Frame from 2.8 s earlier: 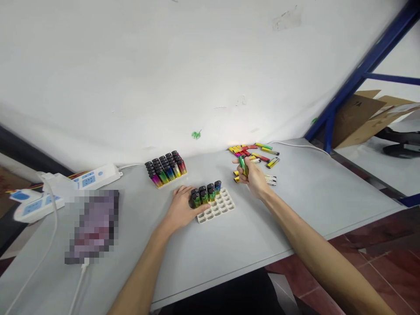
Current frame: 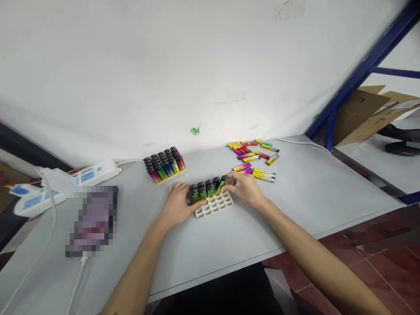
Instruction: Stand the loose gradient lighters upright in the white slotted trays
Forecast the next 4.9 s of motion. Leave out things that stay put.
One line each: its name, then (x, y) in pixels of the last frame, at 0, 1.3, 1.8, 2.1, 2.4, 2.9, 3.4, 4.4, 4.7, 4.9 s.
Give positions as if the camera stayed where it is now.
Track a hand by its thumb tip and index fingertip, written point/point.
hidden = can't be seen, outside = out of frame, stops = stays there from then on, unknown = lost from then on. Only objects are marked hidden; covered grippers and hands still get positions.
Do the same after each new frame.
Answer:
green-yellow gradient lighter: (264, 143) (262, 143) (272, 143) (244, 161) (245, 169) (247, 171) (246, 172) (227, 180) (224, 183) (226, 183)
right hand: (220, 187)/(224, 185) (264, 137)/(269, 142) (274, 129)/(269, 135) (240, 153)/(236, 158) (246, 157)/(233, 165) (245, 159)/(246, 178) (243, 161)/(246, 180) (226, 182)/(228, 182) (223, 187)/(224, 185) (231, 175)/(230, 179)

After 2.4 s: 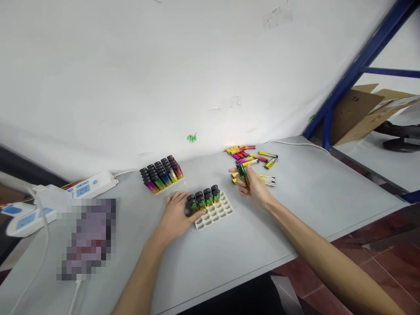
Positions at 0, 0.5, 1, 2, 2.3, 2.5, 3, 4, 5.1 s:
green-yellow gradient lighter: (244, 176) (247, 177) (247, 179) (229, 188) (227, 192) (231, 192) stops
magenta-yellow gradient lighter: hidden hidden hidden hidden hidden hidden (241, 179) (242, 191) (247, 180)
left hand: (204, 211)/(196, 201) (204, 210)/(196, 202) (204, 209)/(197, 201) (203, 209)/(195, 202) (202, 209)/(195, 201) (203, 212)/(195, 202) (205, 230)/(193, 208) (205, 223)/(194, 204) (204, 224)/(195, 199)
right hand: (244, 164)/(232, 172) (244, 165)/(246, 185) (242, 167)/(246, 187) (225, 190)/(228, 190) (223, 195)/(223, 193) (231, 182)/(230, 186) (249, 181)/(248, 177) (237, 191)/(239, 189) (246, 166)/(246, 187)

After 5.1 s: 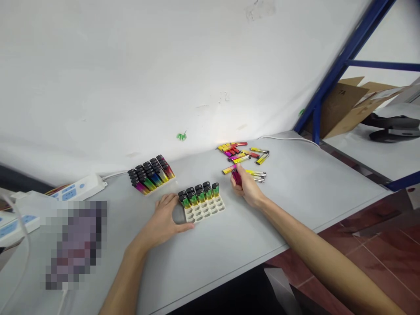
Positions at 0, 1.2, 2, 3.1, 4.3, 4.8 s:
magenta-yellow gradient lighter: (236, 178) (234, 177) (220, 184) (218, 185) (214, 177) (214, 177)
red-yellow gradient lighter: (251, 154) (251, 154) (251, 154) (251, 154) (241, 161) (239, 175)
right hand: (235, 164)/(236, 184) (236, 165)/(229, 178) (221, 186)/(218, 183) (224, 188)/(217, 190) (239, 150)/(234, 159) (236, 162)/(240, 181)

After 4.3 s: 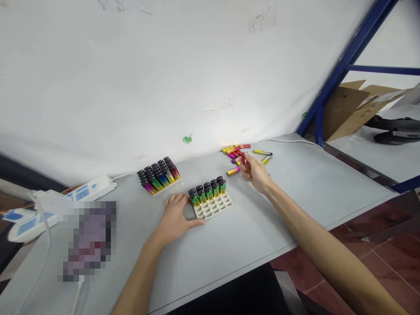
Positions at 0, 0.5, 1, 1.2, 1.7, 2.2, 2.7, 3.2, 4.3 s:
red-yellow gradient lighter: (244, 162) (243, 176) (237, 181) (237, 181) (228, 180) (197, 202) stops
red-yellow gradient lighter: (238, 153) (238, 153) (238, 153) (238, 153) (238, 153) (238, 153) (238, 153) (238, 150) (243, 173)
left hand: (205, 220)/(193, 204) (206, 218)/(194, 203) (205, 217)/(193, 204) (206, 218)/(193, 204) (204, 218)/(193, 205) (202, 211)/(193, 207) (200, 206)/(194, 204) stops
right hand: (243, 152)/(238, 161) (239, 163)/(244, 182) (233, 168)/(238, 187) (233, 172)/(238, 187) (224, 184)/(223, 182) (199, 203)/(197, 199) (223, 161)/(230, 172) (241, 151)/(237, 149) (240, 163)/(245, 179)

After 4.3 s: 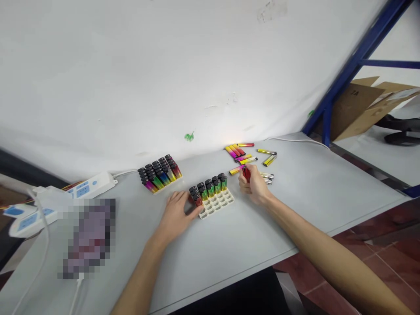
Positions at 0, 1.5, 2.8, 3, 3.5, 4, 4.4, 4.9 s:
red-yellow gradient lighter: (247, 173) (214, 196) (202, 198) stops
red-yellow gradient lighter: (239, 151) (239, 151) (239, 150) (241, 150) (242, 165) (245, 171) (239, 169) (246, 173)
left hand: (201, 205)/(192, 206) (201, 205)/(194, 206) (204, 202)/(198, 194) (205, 203)/(198, 196) (204, 202)/(198, 199) stops
right hand: (244, 162)/(249, 179) (215, 200)/(216, 191) (240, 151)/(247, 158) (242, 152)/(247, 158) (237, 154)/(236, 156) (246, 156)/(244, 178) (238, 162)/(240, 174) (243, 164)/(247, 180)

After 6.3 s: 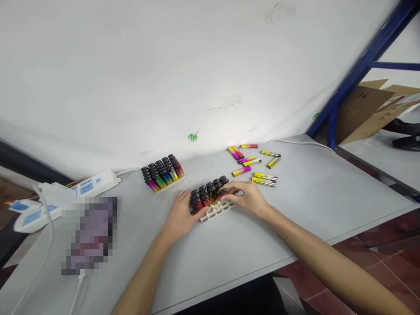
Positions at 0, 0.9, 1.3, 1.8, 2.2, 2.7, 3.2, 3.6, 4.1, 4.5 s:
red-yellow gradient lighter: (249, 146) (249, 145) (253, 150) (249, 175) (249, 179) (251, 178) (234, 183) (224, 191) (223, 191) (221, 194)
right hand: (221, 198)/(221, 193) (247, 147)/(252, 146) (254, 141)/(253, 147) (250, 160)/(249, 184) (247, 164)/(250, 185) (247, 168)/(250, 185) (232, 183)/(230, 183) (225, 195)/(227, 190) (223, 194)/(224, 190) (235, 169)/(241, 181)

